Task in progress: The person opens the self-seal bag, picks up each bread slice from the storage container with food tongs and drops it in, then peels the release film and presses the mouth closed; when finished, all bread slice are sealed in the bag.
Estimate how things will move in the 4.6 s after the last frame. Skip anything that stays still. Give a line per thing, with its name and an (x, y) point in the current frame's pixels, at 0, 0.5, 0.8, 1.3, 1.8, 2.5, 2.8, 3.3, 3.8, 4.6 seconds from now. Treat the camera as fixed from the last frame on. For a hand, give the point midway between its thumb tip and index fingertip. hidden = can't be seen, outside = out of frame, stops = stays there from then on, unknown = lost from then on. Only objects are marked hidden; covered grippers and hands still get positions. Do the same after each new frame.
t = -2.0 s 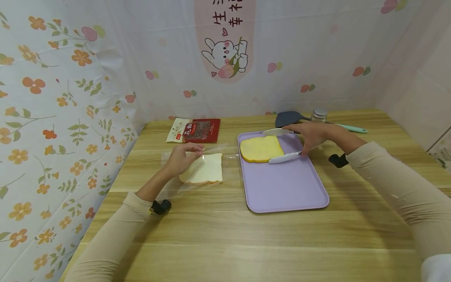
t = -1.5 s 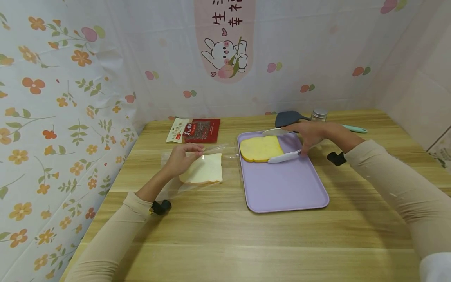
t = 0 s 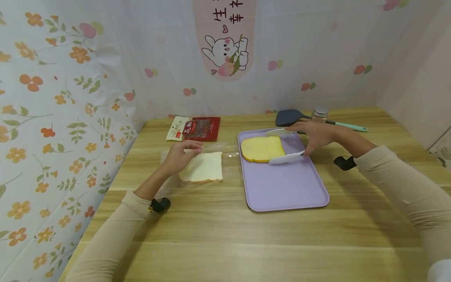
white-tipped metal food tongs: (301, 144) (304, 145) (304, 145) (302, 145) (299, 144) (298, 145) (297, 145) (300, 148) (294, 151) (272, 158)
yellow bread slice: (263, 149) (263, 149) (263, 148) (263, 149) (263, 149) (261, 149) (260, 149) (261, 151) (252, 155) (231, 162)
right hand: (296, 143) (301, 144) (299, 143) (297, 144) (294, 143) (293, 145) (293, 145) (296, 148) (289, 151) (266, 157)

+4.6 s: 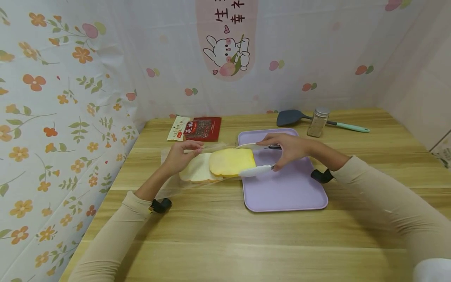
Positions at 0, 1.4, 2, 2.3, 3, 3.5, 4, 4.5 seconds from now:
white-tipped metal food tongs: (273, 158) (245, 159) (241, 160) (240, 160) (246, 160) (250, 160) (251, 163) (256, 167)
yellow bread slice: (232, 162) (209, 164) (204, 164) (204, 164) (206, 165) (208, 165) stops
right hand: (267, 157) (240, 159) (235, 160) (235, 160) (241, 161) (246, 162) (248, 164) (253, 170)

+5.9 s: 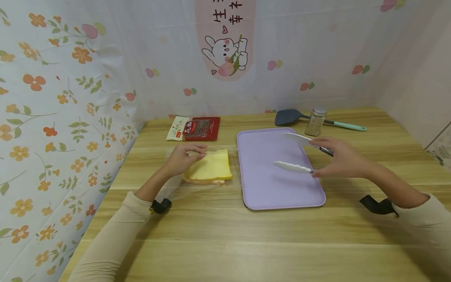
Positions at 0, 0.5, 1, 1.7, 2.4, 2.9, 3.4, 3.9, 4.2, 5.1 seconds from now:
white-tipped metal food tongs: (318, 158) (349, 159) (356, 159) stops
left hand: (207, 155) (206, 155) (206, 155) (208, 156) (209, 154) (210, 153) (212, 149) (208, 148) (200, 146) (184, 150)
right hand: (314, 159) (342, 157) (349, 156) (348, 150) (327, 138) (301, 141) (269, 149) (248, 152) (240, 150) (238, 160)

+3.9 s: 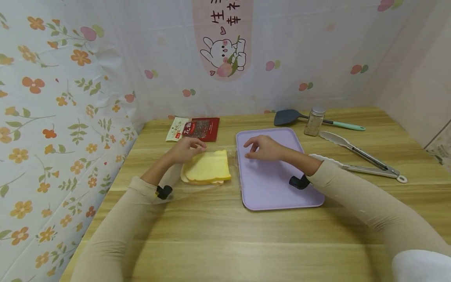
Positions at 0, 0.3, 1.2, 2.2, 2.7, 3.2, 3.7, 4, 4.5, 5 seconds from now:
left hand: (207, 149) (199, 147) (184, 150) (222, 144) (230, 150) stops
right hand: (247, 152) (239, 150) (237, 160) (237, 150) stops

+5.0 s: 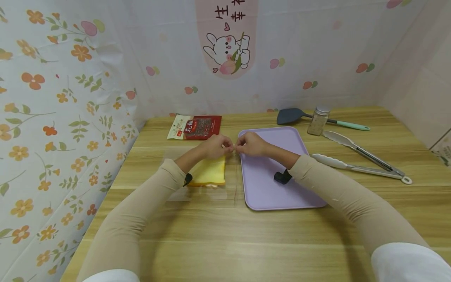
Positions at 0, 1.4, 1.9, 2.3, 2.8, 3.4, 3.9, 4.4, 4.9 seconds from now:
right hand: (239, 150) (241, 152) (241, 153) (241, 152) (241, 151) (244, 151) (245, 152) (245, 152) (245, 161)

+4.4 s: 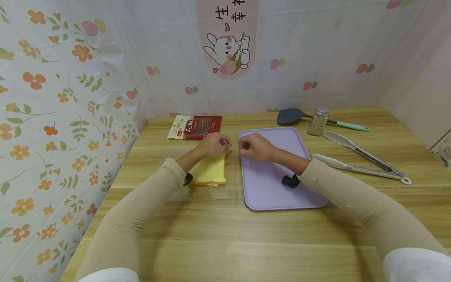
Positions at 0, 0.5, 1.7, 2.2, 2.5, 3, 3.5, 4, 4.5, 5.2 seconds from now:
thin clear release film strip: (236, 175) (236, 174) (250, 198) (274, 241) (287, 230) (346, 191) (348, 184) (350, 177) hidden hidden
right hand: (245, 152) (245, 161) (272, 210) (311, 269) (319, 235) (348, 175) (341, 167) (334, 153) (321, 154) (314, 146)

